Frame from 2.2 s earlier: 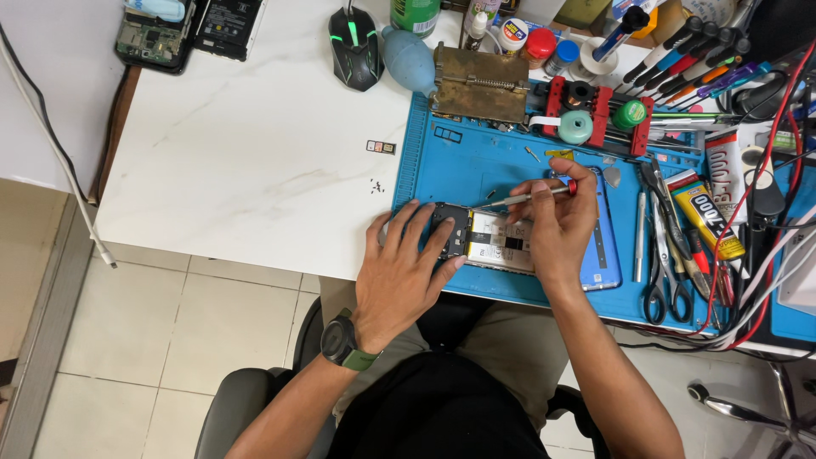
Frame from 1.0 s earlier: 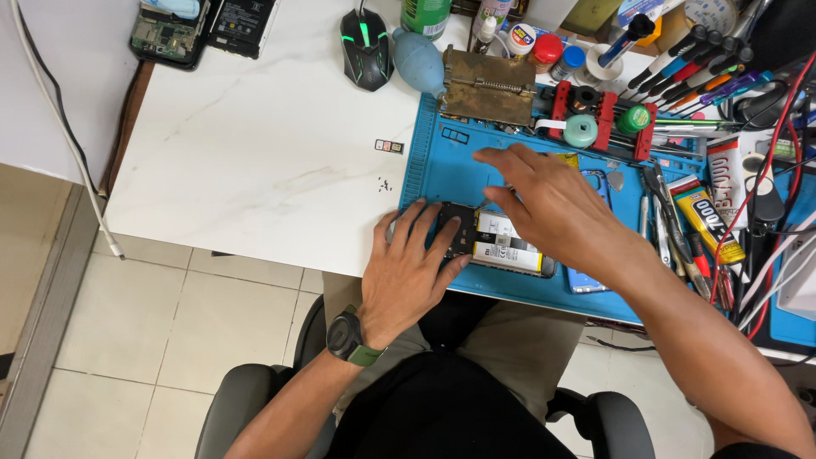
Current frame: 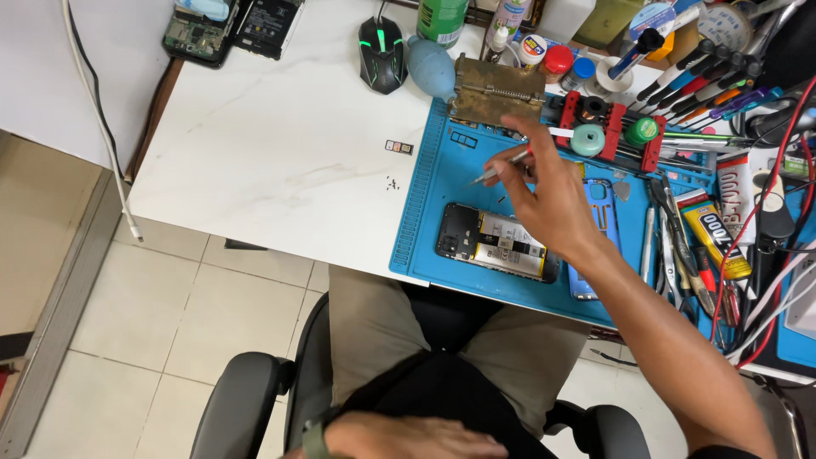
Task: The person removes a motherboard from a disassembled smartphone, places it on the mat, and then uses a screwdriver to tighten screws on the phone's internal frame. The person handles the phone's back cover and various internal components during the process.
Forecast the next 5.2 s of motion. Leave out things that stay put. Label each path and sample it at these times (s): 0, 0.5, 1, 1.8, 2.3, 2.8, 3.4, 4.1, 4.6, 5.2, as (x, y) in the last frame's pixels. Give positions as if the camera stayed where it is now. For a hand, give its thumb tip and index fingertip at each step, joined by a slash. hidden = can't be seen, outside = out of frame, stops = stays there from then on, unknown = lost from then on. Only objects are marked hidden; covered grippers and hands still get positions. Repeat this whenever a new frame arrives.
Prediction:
silver precision screwdriver with red cap: (501, 167) (490, 177) (535, 218) (535, 221) (535, 224) (532, 226) (533, 229) (521, 217) (511, 207) (472, 165)
left hand: outside/(493, 446) (448, 315)/(469, 306) (464, 252)/(460, 225) (462, 254)/(461, 225) (462, 254)/(460, 225) (460, 252)/(468, 224) (460, 253)/(472, 229) (462, 253)/(467, 228) (447, 253)/(453, 230) (444, 253)/(449, 231)
right hand: (498, 169)/(503, 124) (489, 174)/(500, 137) (546, 213)/(564, 185) (550, 216)/(568, 192) (546, 219)/(566, 194) (542, 222)/(562, 200) (545, 223)/(565, 204) (494, 201)/(488, 191) (497, 204)/(482, 159) (476, 167)/(468, 117)

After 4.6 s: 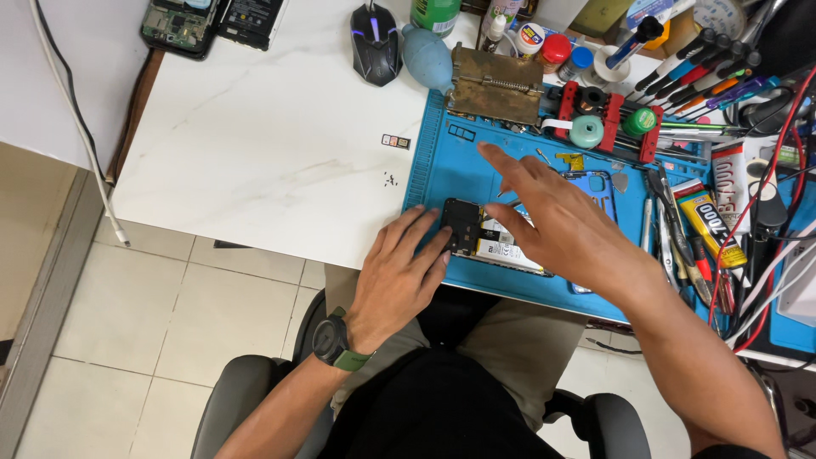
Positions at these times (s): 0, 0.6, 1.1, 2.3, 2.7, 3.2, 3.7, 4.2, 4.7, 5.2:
silver precision screwdriver with red cap: (513, 204) (473, 163) (417, 155) (506, 207) (489, 201) (465, 192) (472, 188) (431, 148) (440, 158) (506, 220)
right hand: (499, 202)/(482, 156) (477, 164)/(469, 113) (431, 145)/(434, 101) (522, 199)/(536, 170) (462, 198)/(447, 172) (464, 193)/(441, 153) (460, 192)/(436, 144) (434, 137)/(430, 87) (448, 143)/(445, 105) (516, 209)/(527, 179)

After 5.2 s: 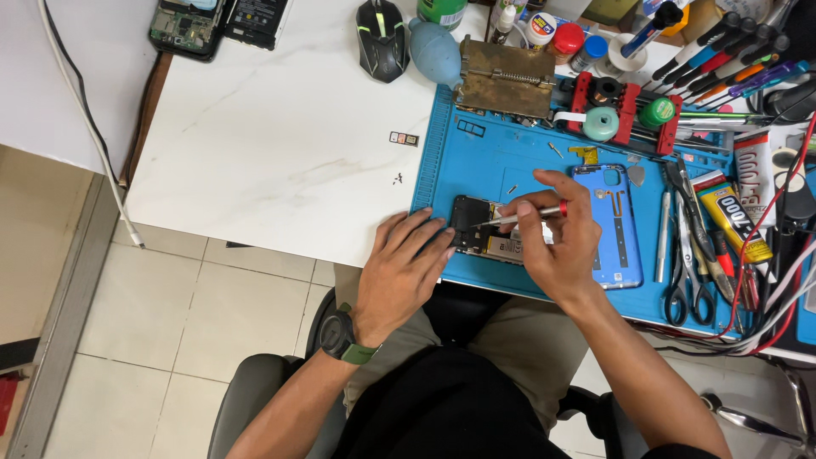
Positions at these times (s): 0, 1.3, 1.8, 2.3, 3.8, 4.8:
silver precision screwdriver with red cap: (518, 218) (512, 220) hidden hidden (460, 166) (502, 182)
left hand: (454, 248)/(457, 230) (454, 248)/(457, 230) (417, 219)/(422, 211) (393, 182)/(394, 182) (402, 215)/(403, 217) (447, 205)/(444, 207)
right hand: (527, 206)/(539, 175) (518, 209)/(523, 183) (493, 220)/(487, 192) (487, 221)/(463, 193) (469, 155)/(478, 113) (511, 163)/(523, 148)

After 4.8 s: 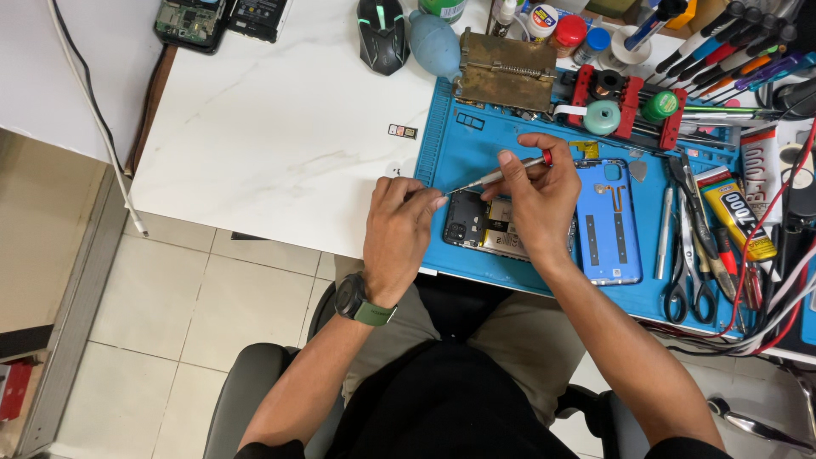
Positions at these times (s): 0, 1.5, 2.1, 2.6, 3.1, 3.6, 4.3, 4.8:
silver precision screwdriver with red cap: (498, 175) (503, 192) (505, 192) (506, 192) (505, 196) (496, 204) (488, 200) (482, 196)
right hand: (507, 155)/(520, 141) (505, 169)/(514, 157) (508, 170)/(517, 158) (508, 171)/(518, 159) (509, 176)/(517, 163) (494, 191)/(503, 173) (461, 200)/(444, 171) (471, 201)/(448, 162)

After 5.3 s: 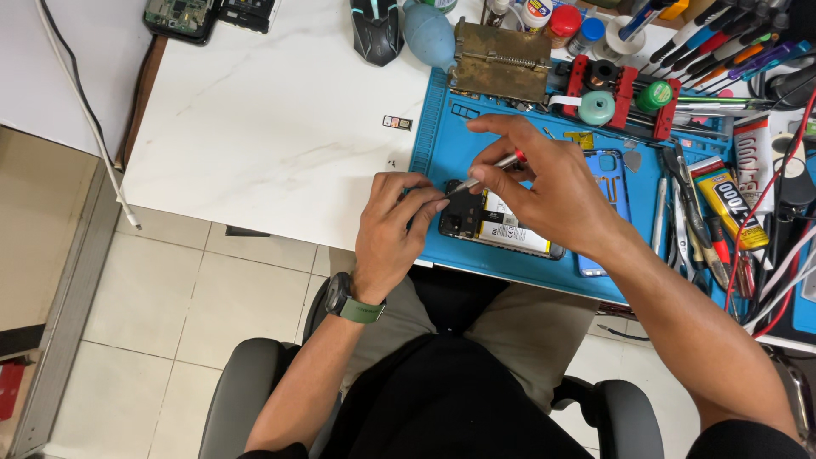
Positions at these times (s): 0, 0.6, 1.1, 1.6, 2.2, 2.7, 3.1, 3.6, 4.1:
silver precision screwdriver with red cap: (485, 175) (484, 175) (488, 161) (485, 164) (515, 158) (509, 163) (510, 164) (494, 166) (472, 169)
left hand: (441, 197)/(441, 200) (443, 197)/(444, 192) (431, 186)/(434, 176) (434, 190)/(442, 187) (438, 188)/(446, 182) (439, 188)/(445, 184) (438, 182)/(446, 181) (430, 191)/(439, 173) (443, 176)/(437, 185)
right hand: (480, 175)/(471, 127) (484, 174)/(471, 129) (490, 159)/(473, 116) (481, 163)/(465, 125) (517, 136)/(522, 133) (512, 141)/(517, 138) (516, 144)/(520, 139) (488, 166)/(484, 137) (475, 160)/(452, 126)

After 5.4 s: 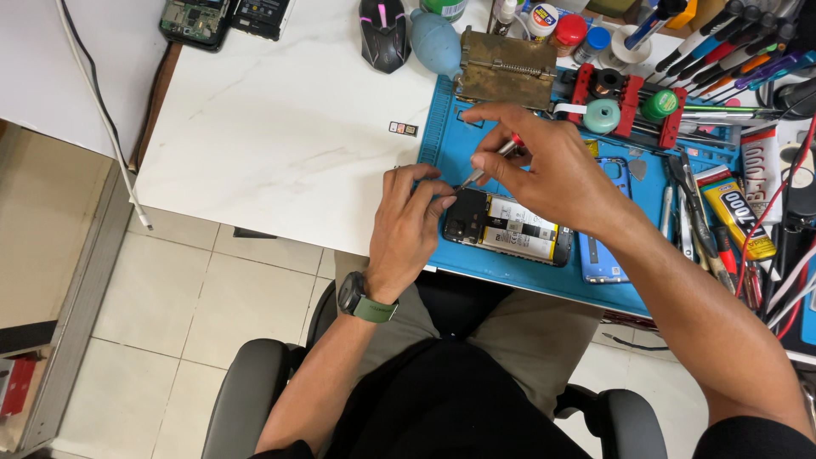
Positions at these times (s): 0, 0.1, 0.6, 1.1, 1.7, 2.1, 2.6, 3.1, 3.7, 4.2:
silver precision screwdriver with red cap: (488, 164) (488, 164) (483, 171) (483, 172) (482, 169) (481, 171) (483, 161) (481, 164) (471, 177) (475, 174)
left hand: (448, 195)/(446, 198) (448, 195)/(446, 198) (448, 195)/(446, 199) (443, 196)/(445, 194) (445, 197)/(447, 195) (447, 197)/(445, 194) (386, 177)/(394, 172) (388, 172)/(386, 159) (389, 170)/(396, 172) (397, 170)/(394, 183)
right hand: (482, 156)/(465, 114) (483, 156)/(466, 113) (482, 175)/(452, 137) (478, 174)/(454, 133) (475, 172)/(459, 131) (470, 176)/(457, 136) (478, 154)/(463, 121) (475, 163)/(462, 133) (476, 161)/(462, 142) (478, 165)/(448, 131)

